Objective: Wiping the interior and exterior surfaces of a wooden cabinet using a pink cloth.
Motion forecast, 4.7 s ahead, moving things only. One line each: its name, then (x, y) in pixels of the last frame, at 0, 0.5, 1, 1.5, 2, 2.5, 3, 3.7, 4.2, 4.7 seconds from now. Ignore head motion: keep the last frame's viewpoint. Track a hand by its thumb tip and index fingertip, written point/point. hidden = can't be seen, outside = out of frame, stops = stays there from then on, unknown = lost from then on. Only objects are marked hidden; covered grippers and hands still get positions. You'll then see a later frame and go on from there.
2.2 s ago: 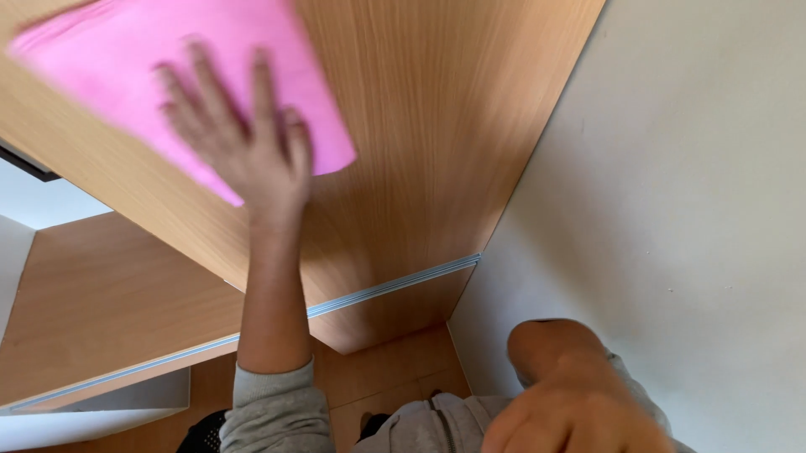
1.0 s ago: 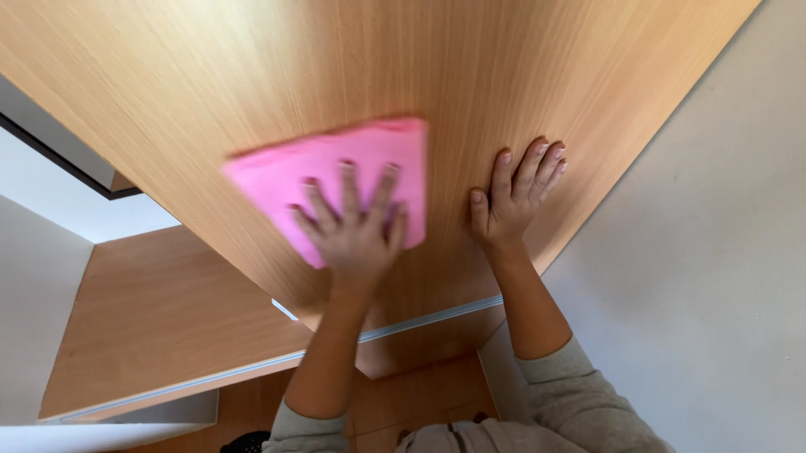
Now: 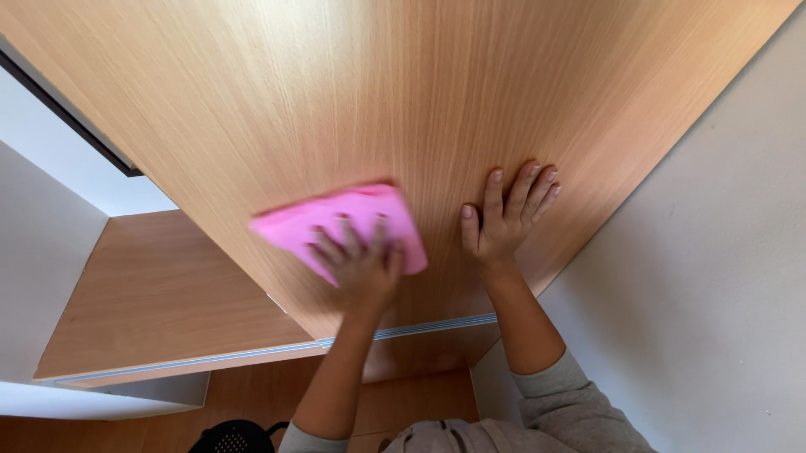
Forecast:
pink cloth: (346, 229) (376, 242) (386, 231) (518, 163) (522, 163) (372, 173) (330, 264) (502, 218) (505, 231) (500, 228)
left hand: (396, 239)/(383, 211) (410, 256)/(412, 231) (423, 249)/(428, 223) (342, 255)/(348, 225) (336, 253)/(310, 231) (334, 268)/(310, 244) (290, 295)/(244, 273) (374, 256)/(357, 228) (370, 253)/(353, 228) (368, 251)/(351, 229)
right hand: (465, 206)/(494, 166) (467, 206)/(496, 166) (468, 221)/(506, 173) (453, 207)/(481, 161) (435, 203)/(477, 155) (335, 207)/(321, 178) (312, 294)/(280, 279) (447, 243)/(469, 210) (451, 251)/(482, 221) (457, 246)/(490, 215)

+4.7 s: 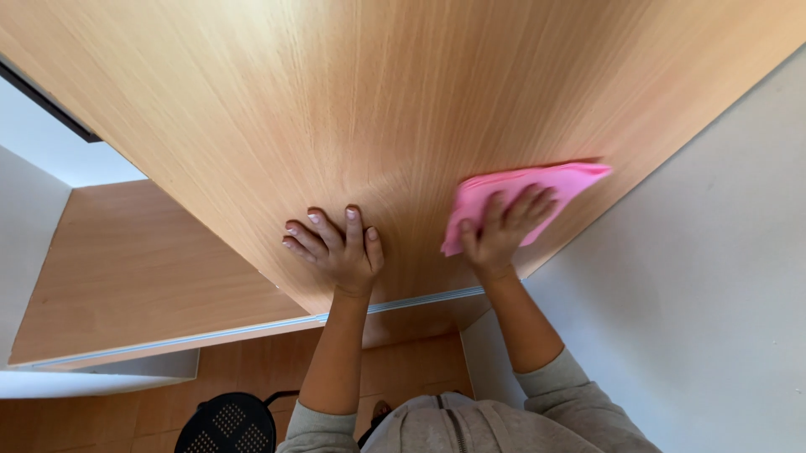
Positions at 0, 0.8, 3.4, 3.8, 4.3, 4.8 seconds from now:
pink cloth: (514, 203) (637, 58) hidden outside (663, 57) (591, 118)
left hand: (372, 229)/(354, 205) (369, 226)/(352, 201) (332, 94)/(277, 17) (343, 92)/(293, 12) stops
right hand: (466, 221)/(504, 188) (532, 90)/(620, 20) unknown

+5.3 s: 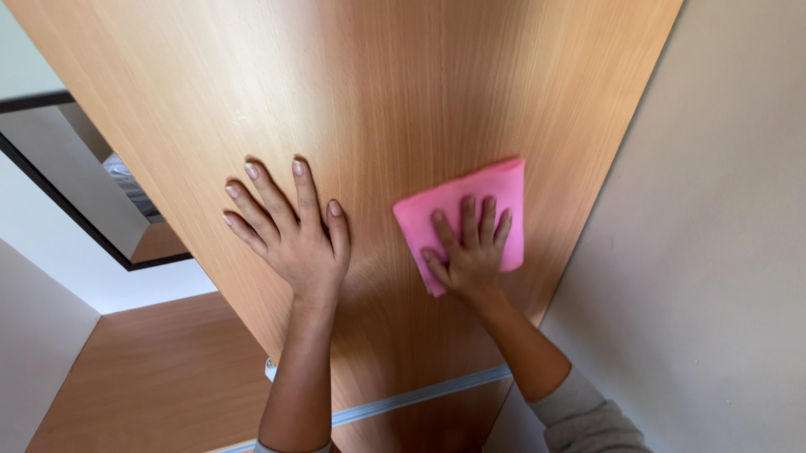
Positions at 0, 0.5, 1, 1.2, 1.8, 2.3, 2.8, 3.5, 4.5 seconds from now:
pink cloth: (465, 223) (478, 223) (462, 221) (398, 249) (294, 172) (421, 200) (490, 233) (462, 292) (472, 296)
left hand: (334, 200)/(302, 161) (324, 272)/(302, 244) (326, 274)/(305, 247) (328, 278)/(309, 248) (311, 308)/(284, 296) (316, 311)/(286, 297) (312, 308)/(284, 281) (313, 299)/(292, 261) (304, 303)/(281, 263)
right hand: (429, 245)/(443, 206) (436, 250)/(452, 209) (410, 251)/(427, 210) (370, 274)/(363, 240) (250, 227)/(219, 188) (371, 245)/(368, 206) (438, 262)/(459, 225) (432, 310)/(441, 279) (436, 318)/(452, 288)

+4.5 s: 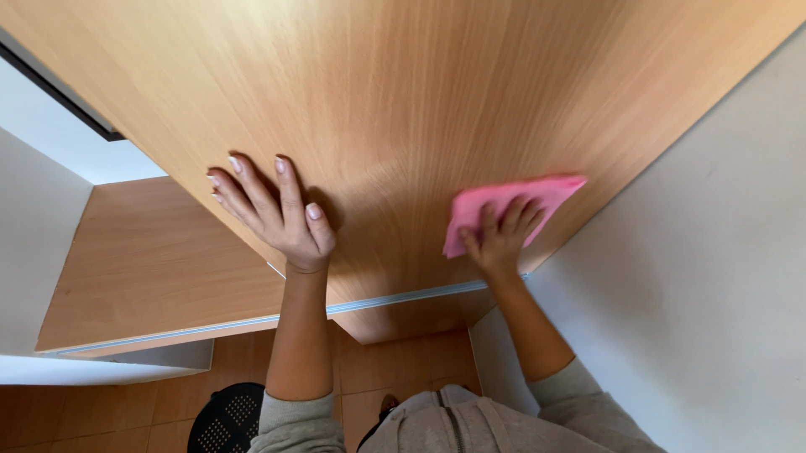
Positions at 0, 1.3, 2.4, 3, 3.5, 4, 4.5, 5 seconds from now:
pink cloth: (506, 213) (516, 239) (537, 246) (503, 278) (472, 262) (474, 234) (480, 219) (390, 198)
left hand: (313, 210)/(283, 157) (400, 226)/(390, 197) (405, 228)/(397, 200) (404, 228)/(397, 199) (403, 226)/(394, 198) (403, 226)/(396, 198) (404, 233)/(394, 201) (421, 235)/(412, 196)
right hand: (459, 231)/(485, 201) (480, 246)/(513, 222) (506, 250)/(544, 231) (509, 266)/(543, 268) (443, 281)/(443, 258) (435, 258)/(430, 236) (437, 245)/(435, 219) (436, 242)/(428, 215)

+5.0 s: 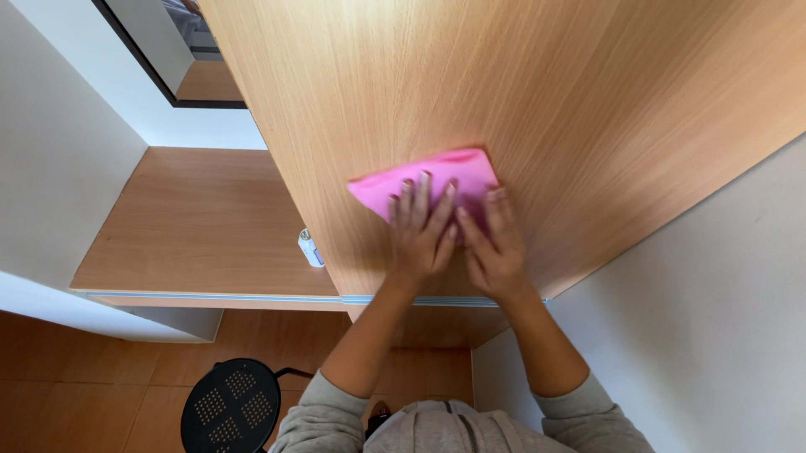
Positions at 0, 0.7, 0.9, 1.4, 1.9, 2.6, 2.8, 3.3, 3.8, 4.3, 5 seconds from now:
pink cloth: (431, 189) (403, 195) (362, 158) (344, 186) (387, 233) (365, 235) (386, 262) (380, 273) (371, 267) (368, 278) (426, 242)
left hand: (454, 229)/(453, 190) (432, 199)/(424, 170) (413, 175)/(406, 139) (387, 196)/(377, 165) (417, 239)/(414, 216) (399, 244)/(396, 222) (409, 268)/(410, 248) (399, 282)/(404, 265) (393, 279)/(397, 262) (387, 289)/(393, 272) (447, 257)/(459, 238)
right hand: (467, 239)/(464, 211) (512, 206)/(539, 175) (512, 207)/(540, 175) (513, 206)/(541, 173) (512, 204)/(540, 171) (512, 209)/(541, 176) (512, 208)/(540, 176) (513, 212)/(544, 180) (511, 210)/(543, 177) (508, 210)/(537, 178) (515, 217)/(544, 183)

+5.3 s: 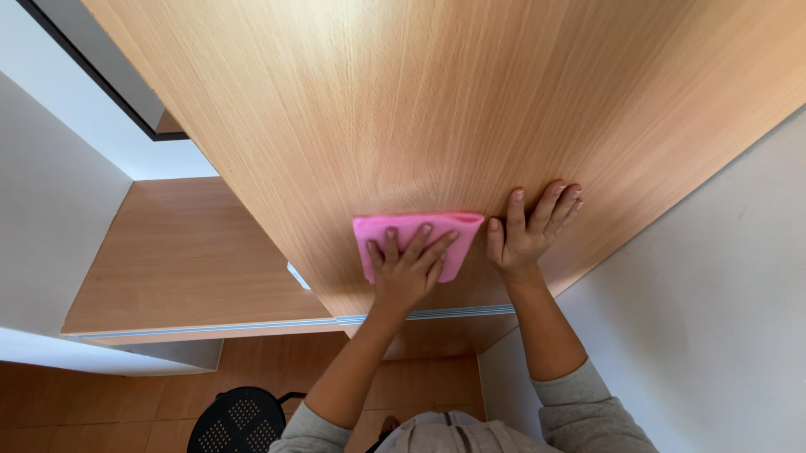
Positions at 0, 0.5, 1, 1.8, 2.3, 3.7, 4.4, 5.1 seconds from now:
pink cloth: (414, 244) (422, 202) (458, 202) (535, 191) (599, 177) (547, 215) (562, 204) (497, 246)
left hand: (439, 253)/(449, 232) (455, 218)/(467, 190) (478, 222)/(503, 188) (420, 236)/(415, 199) stops
right hand: (490, 220)/(514, 184) (492, 220)/(513, 186) (493, 234)/(536, 192) (481, 207)/(532, 163) (542, 181)/(629, 140) (493, 225)/(566, 190) (505, 216)/(572, 178) (463, 248)/(509, 220)

